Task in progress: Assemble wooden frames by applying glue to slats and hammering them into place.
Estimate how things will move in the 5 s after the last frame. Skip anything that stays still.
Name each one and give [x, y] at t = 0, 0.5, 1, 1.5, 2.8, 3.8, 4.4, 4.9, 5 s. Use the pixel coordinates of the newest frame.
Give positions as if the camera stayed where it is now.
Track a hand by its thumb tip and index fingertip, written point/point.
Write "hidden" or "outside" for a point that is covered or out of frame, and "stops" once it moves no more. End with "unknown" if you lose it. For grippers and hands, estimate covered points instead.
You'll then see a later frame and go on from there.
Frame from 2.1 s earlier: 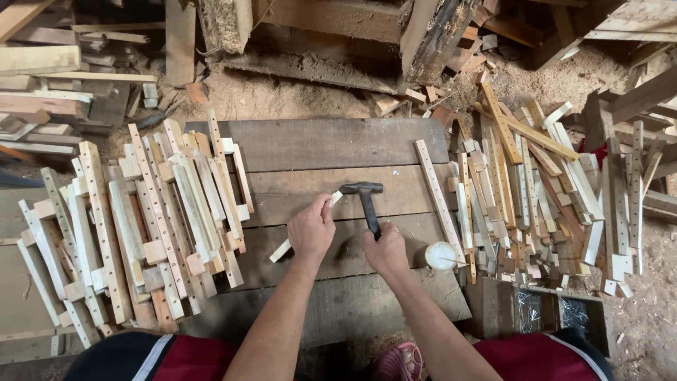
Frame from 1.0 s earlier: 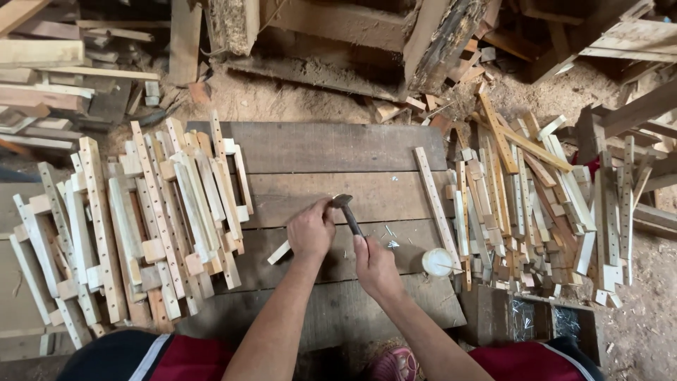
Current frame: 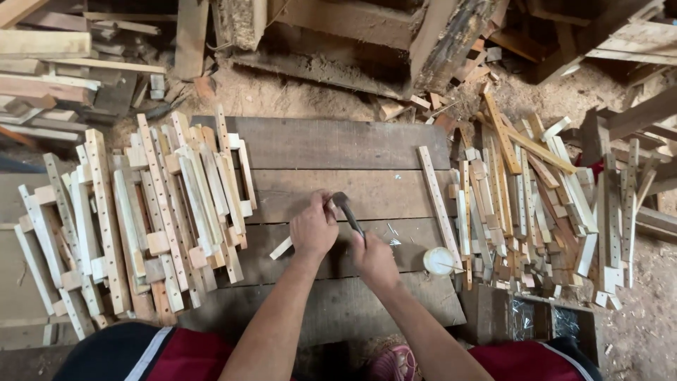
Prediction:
hammer: [350, 218] [371, 215] [383, 228] [383, 228] [383, 228] [383, 228] [372, 225] [376, 209] [364, 214]
short pale slat with end blocks: [304, 229] [307, 226] [336, 217] [319, 226] [305, 234] stops
left hand: [329, 209]/[327, 201] [332, 212]/[322, 203] [330, 202]/[306, 199] [343, 220]/[340, 213] [335, 220]/[331, 214] [340, 219]/[340, 213] [333, 209]/[336, 208] stops
right hand: [353, 234]/[359, 250] [369, 234]/[376, 234] [361, 239]/[363, 234] [401, 251]/[402, 250] [391, 245]/[394, 242] [345, 213]/[345, 210] [355, 246]/[374, 242] [376, 231]/[367, 233] [369, 237]/[361, 240]

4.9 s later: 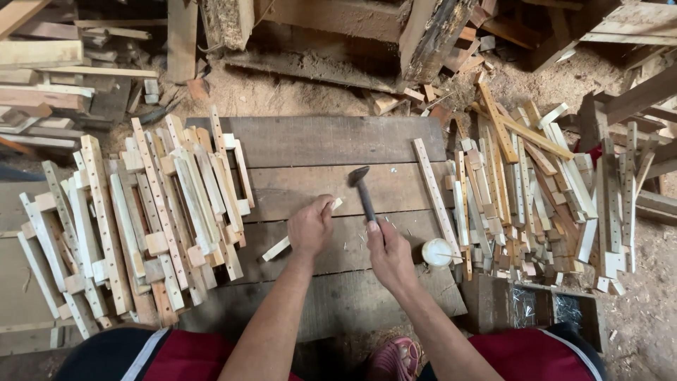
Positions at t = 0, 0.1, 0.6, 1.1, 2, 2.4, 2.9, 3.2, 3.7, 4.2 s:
hammer: [366, 200] [355, 205] [350, 212] [346, 212] [389, 212] [395, 210] [395, 210] [395, 210] [395, 213] [373, 223]
left hand: [327, 206]/[332, 203] [328, 205]/[331, 202] [329, 206]/[331, 202] [325, 207]/[328, 203] [335, 214]/[330, 209] [341, 216]/[336, 213] [347, 216]/[349, 212] [349, 212]/[350, 211] [341, 207]/[343, 205] [344, 209]/[346, 206]
right hand: [372, 224]/[364, 226] [366, 230]/[358, 233] [363, 233]/[356, 242] [361, 233]/[355, 244] [393, 232]/[400, 230] [375, 245]/[383, 241] [360, 220]/[357, 213] [350, 220]/[355, 207] [386, 239]/[403, 236] [376, 248]/[370, 254]

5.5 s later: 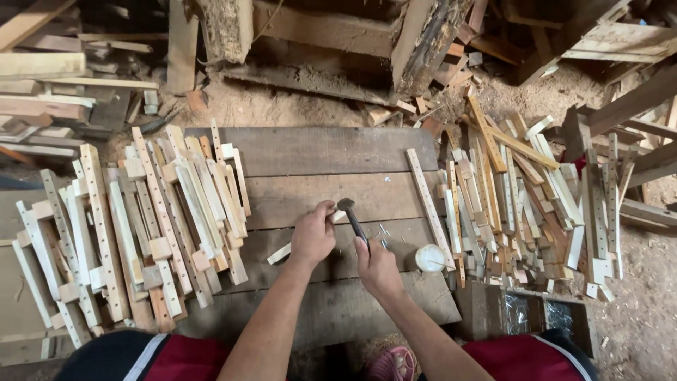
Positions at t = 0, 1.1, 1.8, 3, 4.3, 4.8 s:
hammer: [353, 221] [378, 241] stops
short pale slat with end blocks: [306, 237] [352, 247] [379, 265] [392, 274] [374, 247] [319, 258]
thin glue applicator stick: [442, 264] hidden [439, 258] [433, 254] [396, 303] [442, 265]
left hand: [331, 221]/[334, 206] [359, 224]/[360, 229] [386, 239]/[385, 243] [397, 250]/[405, 257] [372, 221]/[380, 223] [318, 233]/[315, 236]
right hand: [356, 241]/[363, 256] [401, 249]/[402, 252] [442, 265]/[443, 266] [442, 266]/[438, 260] [411, 310]/[409, 309] [439, 274]/[438, 271]

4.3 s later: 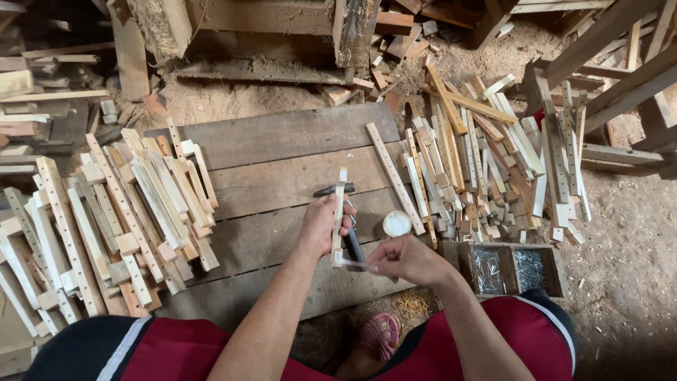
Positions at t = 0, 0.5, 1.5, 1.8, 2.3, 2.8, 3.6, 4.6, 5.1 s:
short pale slat with end blocks: [338, 219] [292, 239] [287, 232] [287, 232] [287, 232] [287, 232] [326, 220] [336, 211] [318, 200]
thin glue applicator stick: [354, 264] [408, 229] hidden hidden hidden hidden hidden hidden hidden
long wooden slat: hidden hidden [464, 138] [464, 138] [453, 141] [398, 164] [267, 199] [320, 219] [295, 198]
left hand: [334, 195]/[344, 197] [288, 215]/[287, 219] [472, 174]/[469, 168] [462, 175]/[461, 170] [452, 176]/[456, 173] [402, 163]/[405, 167] [270, 191]/[280, 188] [334, 202]/[326, 194] [312, 188]/[303, 186]
right hand: [371, 269]/[370, 269] [408, 238]/[408, 236] [456, 171]/[469, 183] [463, 171]/[479, 169] [440, 179]/[462, 181] [414, 201]/[415, 211] [327, 234]/[327, 241] [342, 232]/[356, 247] [348, 255]/[355, 225]

